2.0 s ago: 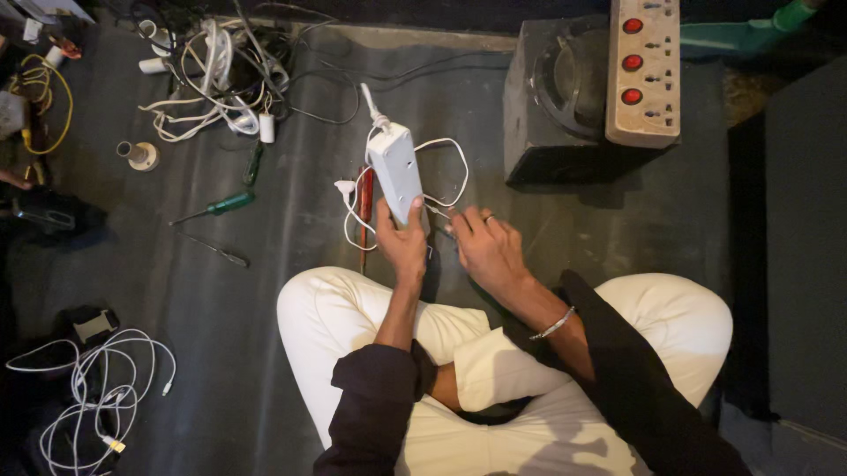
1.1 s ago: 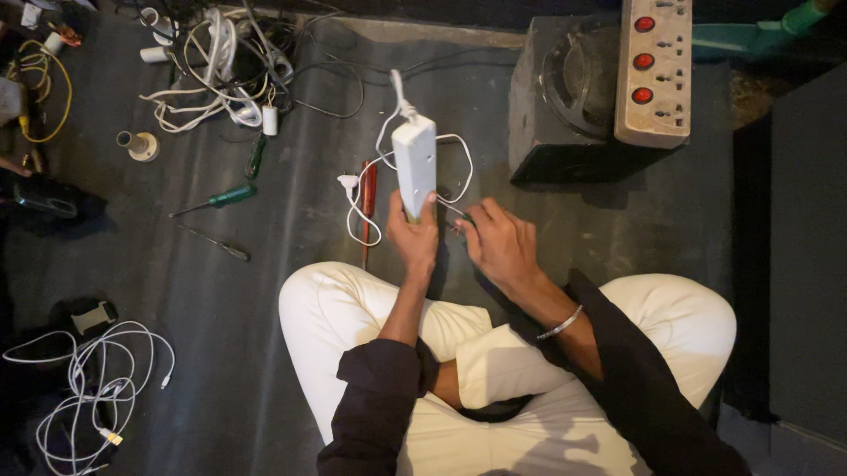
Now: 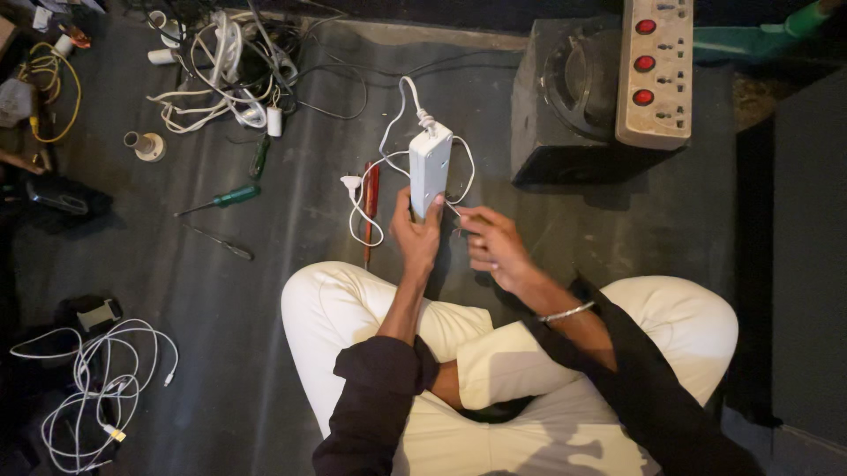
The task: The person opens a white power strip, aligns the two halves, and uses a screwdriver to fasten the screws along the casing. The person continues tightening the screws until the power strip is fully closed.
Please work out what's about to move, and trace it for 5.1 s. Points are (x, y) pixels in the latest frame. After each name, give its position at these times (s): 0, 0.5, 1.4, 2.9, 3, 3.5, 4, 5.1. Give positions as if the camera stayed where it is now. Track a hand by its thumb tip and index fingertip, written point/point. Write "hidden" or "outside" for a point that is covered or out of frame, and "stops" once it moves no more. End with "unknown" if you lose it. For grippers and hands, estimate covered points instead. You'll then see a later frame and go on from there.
white power strip with cord: (429, 177) (405, 178) (411, 179) (421, 172) stops
green-handled screwdriver: (459, 214) (460, 207) (465, 212) (460, 219) (461, 219) (460, 215) (463, 223) (468, 230)
left hand: (438, 197)/(424, 189) (422, 192)/(413, 184) (425, 190)/(421, 185) (432, 196)/(412, 186) stops
right hand: (464, 221)/(455, 213) (468, 212)/(458, 207) (463, 220)/(459, 200) (472, 244)/(452, 211) (471, 237)/(452, 206) (458, 218)/(452, 204) (454, 231)/(453, 205) (465, 221)/(455, 214)

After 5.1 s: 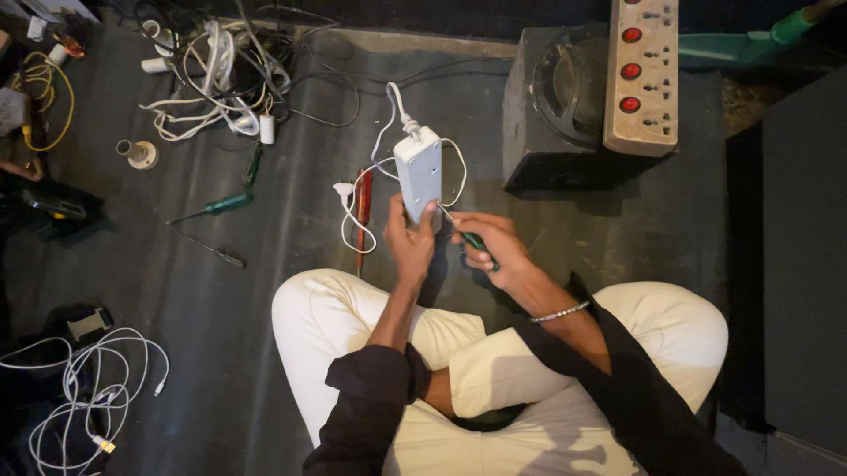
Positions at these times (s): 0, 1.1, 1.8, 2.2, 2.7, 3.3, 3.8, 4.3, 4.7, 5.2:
white power strip with cord: (420, 182) (400, 183) (412, 188) (419, 194) (433, 205) (436, 205) (435, 207) (450, 227) (454, 235) (459, 242)
green-handled screwdriver: (464, 234) (463, 239) (483, 197) (489, 197) (482, 198) (469, 206) (465, 207) (478, 201) stops
left hand: (432, 202)/(416, 194) (414, 195)/(403, 188) (417, 193)/(418, 188) (421, 197)/(420, 186) (442, 207)/(421, 177) (407, 192)/(422, 173) (408, 191)/(419, 175) (429, 197)/(430, 194) (430, 197)/(437, 187) (443, 200)/(447, 183)
right hand: (462, 225)/(451, 218) (467, 253)/(470, 248) (456, 212)/(456, 205) (456, 205)/(456, 198) (456, 206)/(457, 198) (451, 213)/(453, 201) (449, 215)/(451, 201) (457, 200)/(462, 188) stops

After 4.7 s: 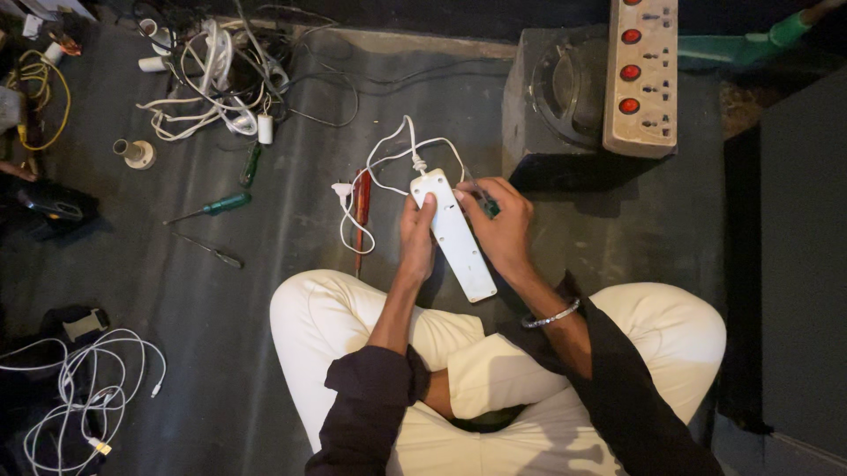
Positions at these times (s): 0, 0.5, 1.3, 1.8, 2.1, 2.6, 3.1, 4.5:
white power strip with cord: (453, 235) (457, 242) (464, 250) (464, 251) (462, 250) (459, 249) (453, 244) (420, 208)
green-handled screwdriver: (482, 197) (479, 200) (471, 199) (472, 200) (457, 202) (475, 187) (471, 196) (476, 196)
left hand: (429, 197)/(435, 188) (441, 201)/(445, 183) (448, 204)/(454, 191) (446, 203)/(452, 192) (444, 201)/(449, 189) (438, 200)/(445, 189) (433, 196)/(438, 182) (434, 196)/(419, 176)
right hand: (462, 194)/(465, 185) (459, 196)/(464, 185) (462, 197)/(462, 184) (460, 197)/(465, 183) (460, 204)/(453, 190) (473, 200)/(479, 171) (469, 216)/(465, 192) (485, 211)/(466, 187)

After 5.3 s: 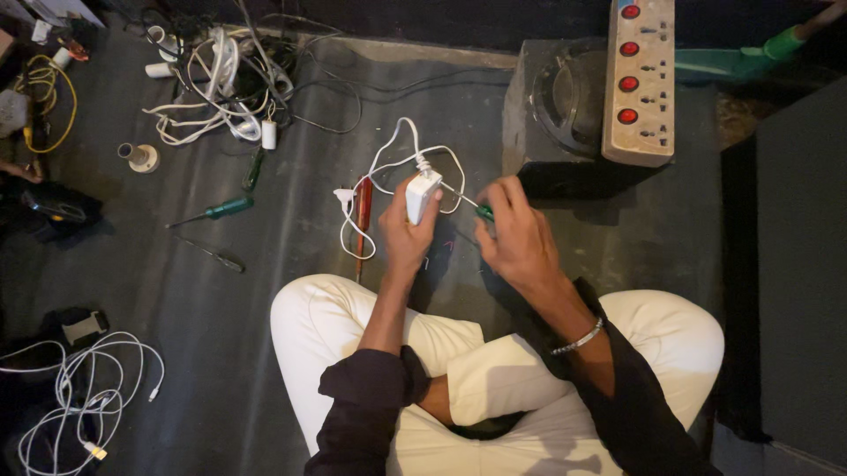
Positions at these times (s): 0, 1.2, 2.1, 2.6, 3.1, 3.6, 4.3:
right hand: (476, 221)/(480, 198) (474, 208)/(486, 209) (480, 198)/(484, 201) (474, 209)/(480, 194) (478, 203)/(481, 209) (468, 216)/(476, 201) (471, 211)/(485, 204)

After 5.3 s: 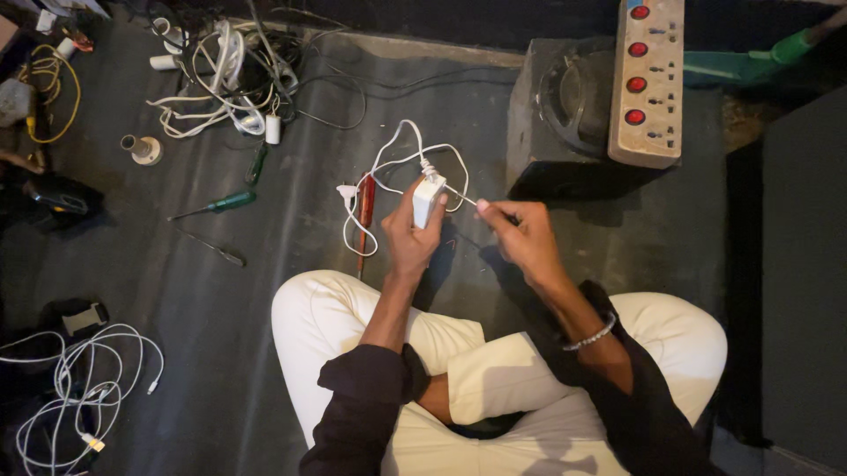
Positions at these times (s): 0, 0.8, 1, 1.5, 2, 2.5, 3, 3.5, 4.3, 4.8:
white power strip with cord: (426, 209) (423, 212) (424, 212) (421, 210) (402, 211) (411, 214) (420, 217) (448, 236) (474, 253) (475, 256)
green-handled screwdriver: (479, 205) (477, 211) (483, 216) (477, 207) (484, 215) (472, 251) (474, 211) (501, 210) (484, 209) (473, 211)
left hand: (443, 198)/(426, 173) (439, 197)/(423, 176) (441, 198)/(425, 176) (440, 196)/(425, 176) (419, 187)/(403, 174) (424, 194)/(413, 174) (421, 201)/(420, 173) (442, 203)/(437, 188) (455, 208)/(462, 196) (451, 206)/(457, 193)
right hand: (480, 208)/(476, 218) (473, 220)/(483, 206) (473, 215)/(482, 205) (474, 208)/(473, 207) (485, 221)/(490, 224) (488, 258)/(487, 257) (464, 223)/(468, 216) (464, 205)/(466, 194) (470, 207)/(472, 193) (467, 213)/(467, 195)

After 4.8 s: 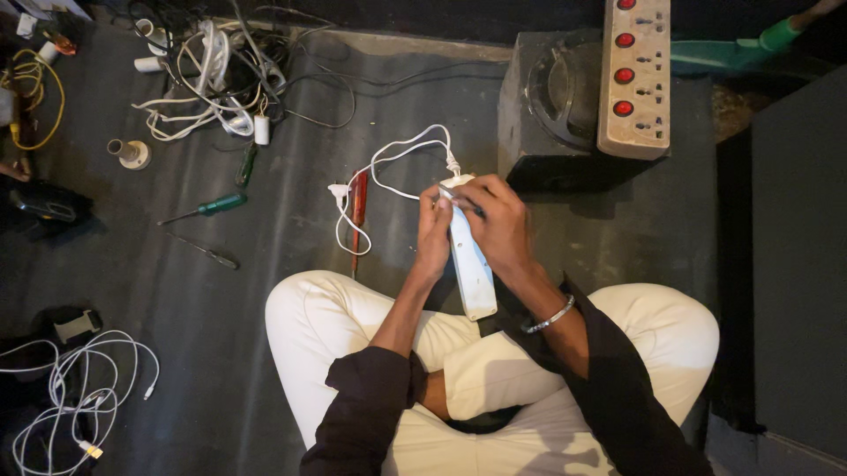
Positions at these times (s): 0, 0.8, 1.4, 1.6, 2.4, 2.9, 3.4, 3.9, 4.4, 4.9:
white power strip with cord: (468, 250) (452, 242) (452, 241) (452, 241) (428, 210) (423, 197) (424, 197) (418, 195) stops
green-handled screwdriver: (464, 204) (466, 194) (467, 187) (471, 186) (470, 191) stops
left hand: (443, 200)/(448, 187) (428, 192)/(434, 180) (436, 193)/(438, 181) (440, 194)/(440, 182) (439, 192)/(427, 168) (433, 185)/(420, 162) (432, 185)/(418, 165) (426, 185)/(414, 164) stops
right hand: (459, 206)/(458, 187) (467, 206)/(465, 193) (476, 205)/(467, 185) (474, 202)/(468, 184) (484, 210)/(470, 188) (474, 208)/(465, 186) (477, 208)/(480, 190) (476, 205)/(484, 191) stops

